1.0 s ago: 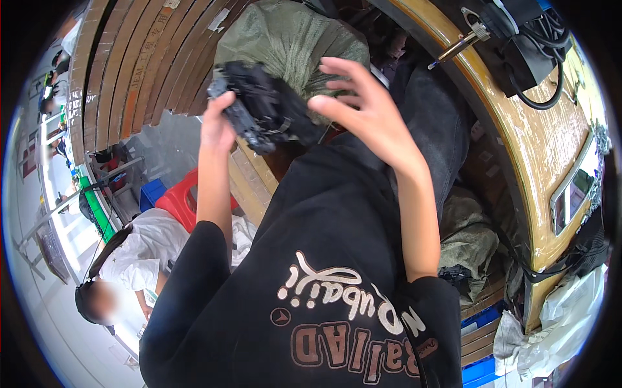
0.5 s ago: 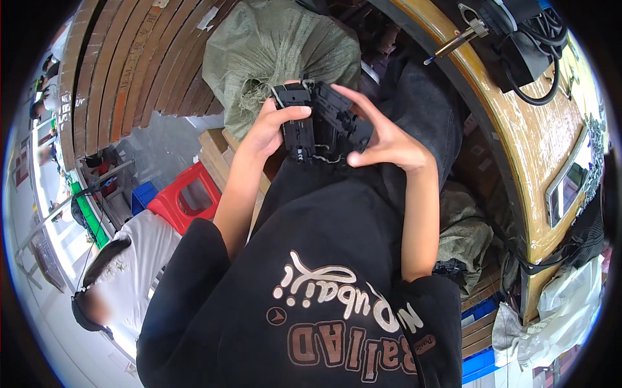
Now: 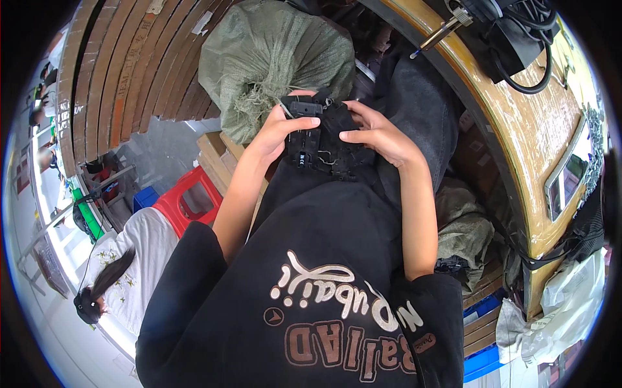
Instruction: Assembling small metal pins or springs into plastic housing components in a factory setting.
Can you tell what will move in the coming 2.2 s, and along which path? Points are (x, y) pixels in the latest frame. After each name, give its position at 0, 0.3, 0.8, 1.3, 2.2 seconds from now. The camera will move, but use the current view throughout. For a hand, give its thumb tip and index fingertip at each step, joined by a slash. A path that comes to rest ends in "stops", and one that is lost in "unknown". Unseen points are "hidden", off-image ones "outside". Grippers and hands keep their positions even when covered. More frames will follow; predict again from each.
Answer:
black plastic housing assembly: (325, 136) (326, 138) (337, 143) (343, 141) (353, 128)
left hand: (318, 121)/(316, 98) (320, 111)/(322, 94) (308, 101)/(322, 99) (320, 103)/(330, 102) (183, 90)/(184, 86)
right hand: (342, 133)/(338, 107) (329, 141)/(333, 110) (342, 135)/(347, 116) (349, 128)/(352, 111) (365, 117)/(374, 104)

